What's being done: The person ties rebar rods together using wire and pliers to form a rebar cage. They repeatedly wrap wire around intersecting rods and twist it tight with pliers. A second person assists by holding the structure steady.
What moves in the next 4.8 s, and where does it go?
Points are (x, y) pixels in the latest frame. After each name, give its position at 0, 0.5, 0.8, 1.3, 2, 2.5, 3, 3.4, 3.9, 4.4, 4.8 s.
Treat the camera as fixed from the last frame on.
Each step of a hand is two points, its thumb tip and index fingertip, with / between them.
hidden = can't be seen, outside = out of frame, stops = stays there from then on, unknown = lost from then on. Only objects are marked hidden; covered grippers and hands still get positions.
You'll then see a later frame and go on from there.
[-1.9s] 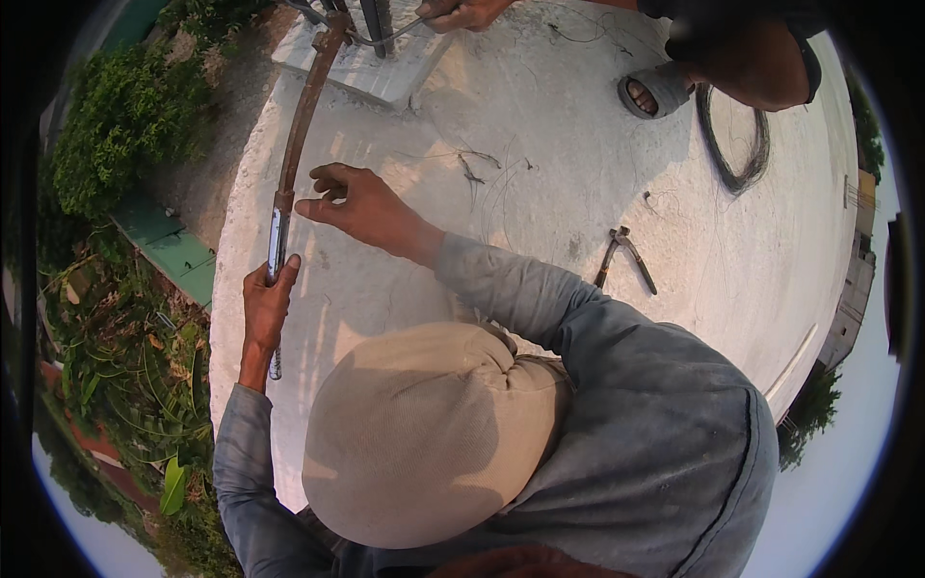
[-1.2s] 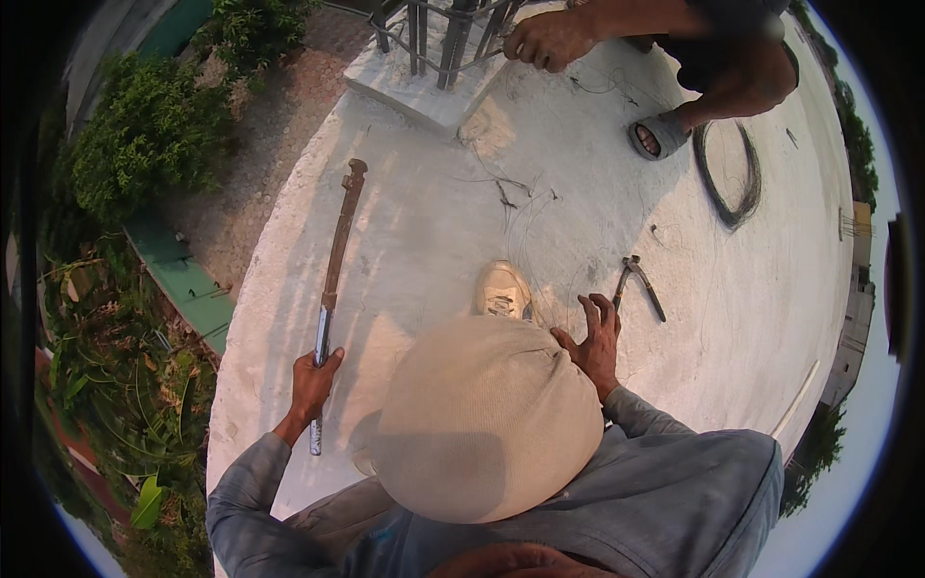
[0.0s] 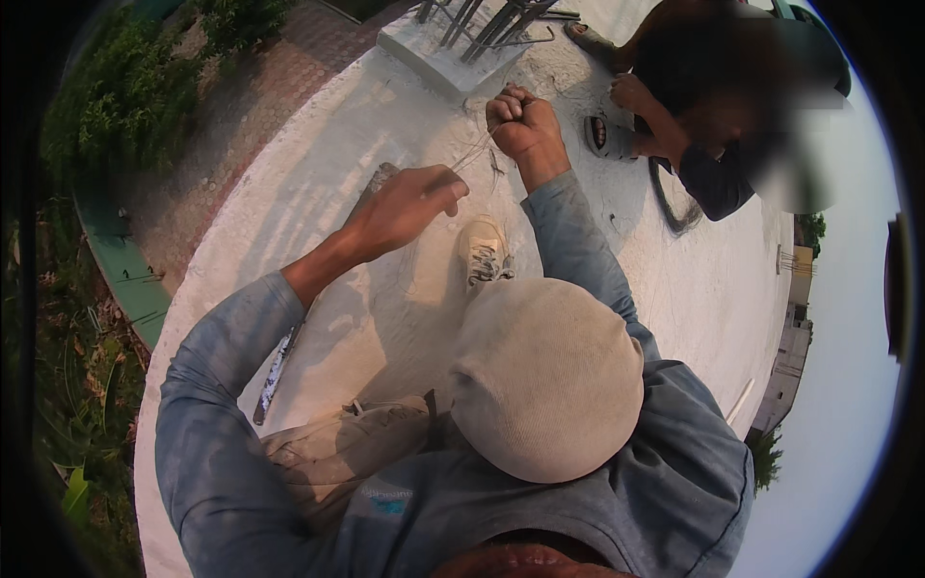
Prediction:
dark steel pincer pliers: (598, 254) (598, 254) (598, 254) (598, 254) (598, 254) (594, 261) (586, 230) (482, 132) (366, 54) (385, 27) (391, 29)
thin tie wire: (488, 139) (474, 169) (495, 172) (438, 189) (468, 200) (573, 242) (592, 212) (508, 130) (455, 203) (445, 213) (447, 208)
left hand: (464, 191)/(455, 195) (399, 208)/(408, 210) (383, 146)/(405, 205) (413, 175)/(388, 217) (437, 190)/(418, 182) (452, 203)/(455, 180) (497, 220)/(488, 199) (477, 134)/(493, 130) (367, 71)/(357, 69) (386, 37)/(366, 36) (393, 41)/(369, 42)
right hand: (516, 90)/(518, 88) (548, 144)/(553, 147) (580, 193)/(580, 185) (576, 250)/(563, 248) (474, 193)/(473, 227) (572, 269)/(584, 275) (598, 250)/(592, 252) (506, 148)/(486, 153) (461, 209)/(460, 222) (457, 222)/(453, 233) (458, 220)/(455, 233)

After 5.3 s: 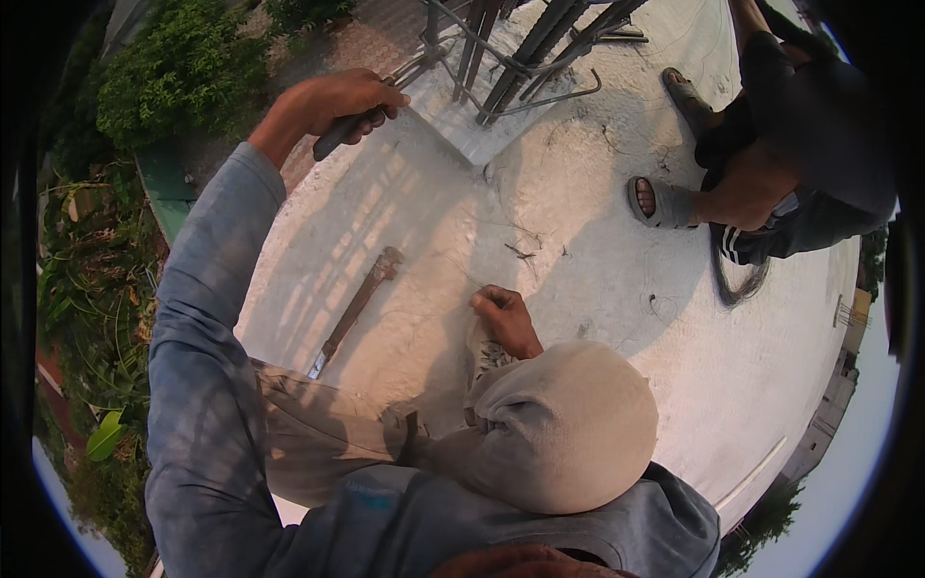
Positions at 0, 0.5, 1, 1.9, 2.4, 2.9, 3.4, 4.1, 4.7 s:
rusty rebar bender with chrome pipe handle: (330, 347) (330, 347) (330, 347) (330, 347) (330, 347) (330, 347) (330, 347) (254, 281) (243, 149)
dark steel pincer pliers: (383, 95) (386, 118) (398, 107) (374, 92) (357, 104) (569, 305) (531, 343) stops
thin tie wire: (473, 289) (511, 239) (526, 225) (577, 272) (595, 290) (685, 302) (605, 252) (595, 297) (554, 252)
left hand: (411, 100)/(389, 120) (438, 112)/(429, 131) (401, 132)/(397, 136) (371, 105)/(376, 99) (325, 133)/(361, 104) (570, 324)/(574, 297) (316, 357)/(306, 336) (267, 293)/(261, 293) (259, 145)/(244, 157)
right hand: (475, 299)/(473, 308) (512, 255)/(506, 261) (531, 242)/(524, 245) (571, 293)/(565, 293) (587, 310)/(580, 311) (688, 315)/(682, 311) (616, 273)/(606, 278) (596, 316)/(600, 316) (563, 268)/(553, 278)

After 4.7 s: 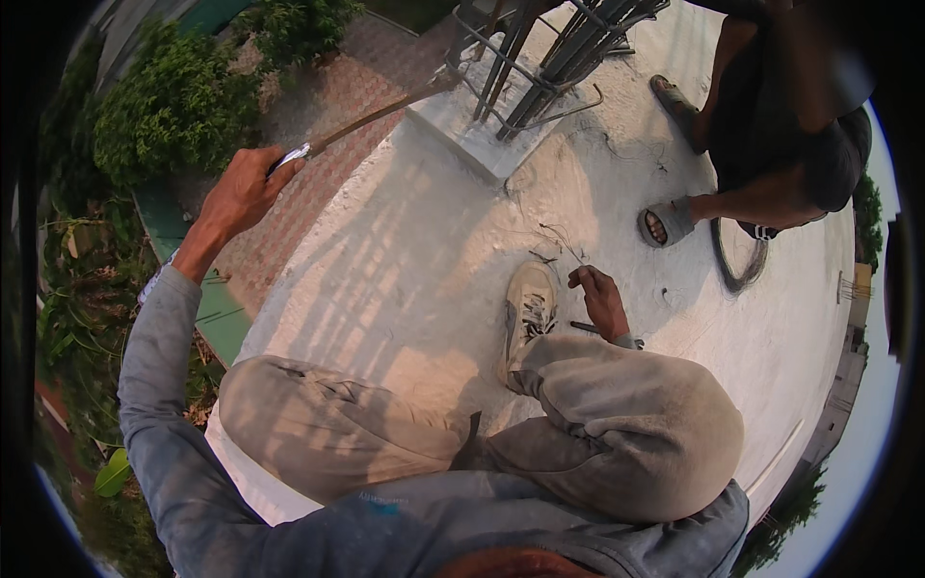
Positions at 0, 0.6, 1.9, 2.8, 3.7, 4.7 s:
rusty rebar bender with chrome pipe handle: (312, 147) (309, 99) (374, 167) (425, 205) stops
thin tie wire: (574, 256) (566, 254) (529, 194) (555, 189) (559, 171) (541, 147)
left hand: (296, 160)/(278, 173) (290, 113)/(271, 121) (363, 195)/(335, 219) (433, 267)/(415, 270) (440, 264)/(430, 274) (493, 110)/(501, 89)
right hand: (583, 269)/(574, 281) (574, 270)/(563, 282) (533, 211)/(519, 226) (554, 206)/(537, 219) (573, 188)/(558, 190) (529, 129)/(517, 133)

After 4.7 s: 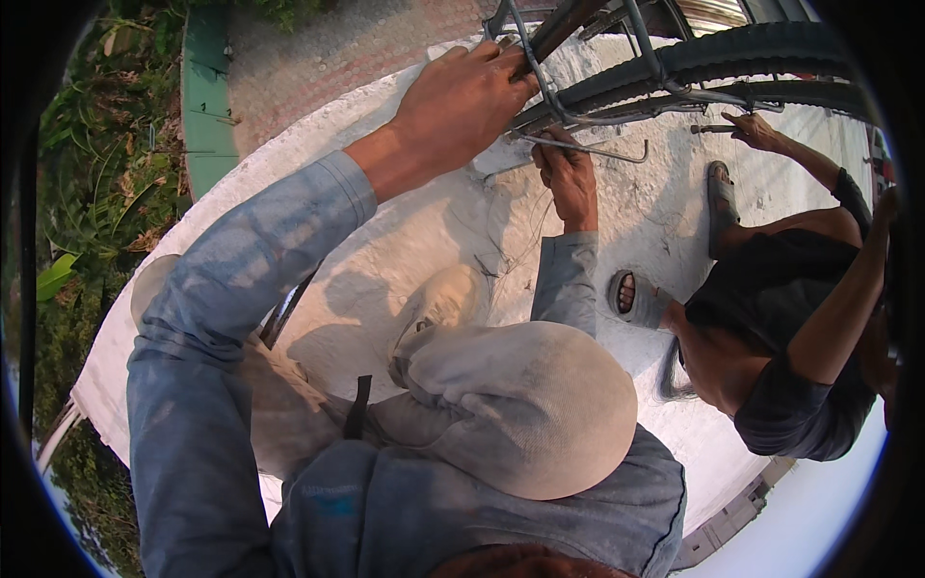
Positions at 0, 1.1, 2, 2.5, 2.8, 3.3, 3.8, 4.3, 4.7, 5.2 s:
thin tie wire: (546, 162) (510, 147) (501, 164) (498, 166) (504, 157) (501, 148) (509, 135) (529, 126) (527, 131) (514, 138)
left hand: (501, 101)/(524, 83) (491, 150)/(496, 146) (497, 163)/(502, 169) (501, 124)/(505, 138) (508, 131)/(508, 144) (493, 130)/(505, 120) (511, 130)/(519, 132) (519, 113)/(520, 132) (516, 110)/(523, 130) (490, 128)/(498, 132)
right hand: (544, 137)/(530, 133) (527, 147)/(522, 147) (512, 155)/(498, 155) (515, 165)/(495, 169) (489, 149)/(481, 146) (509, 157)/(497, 153) (537, 127)/(517, 96) (543, 114)/(535, 92) (565, 119)/(567, 112) (544, 143)/(540, 139)

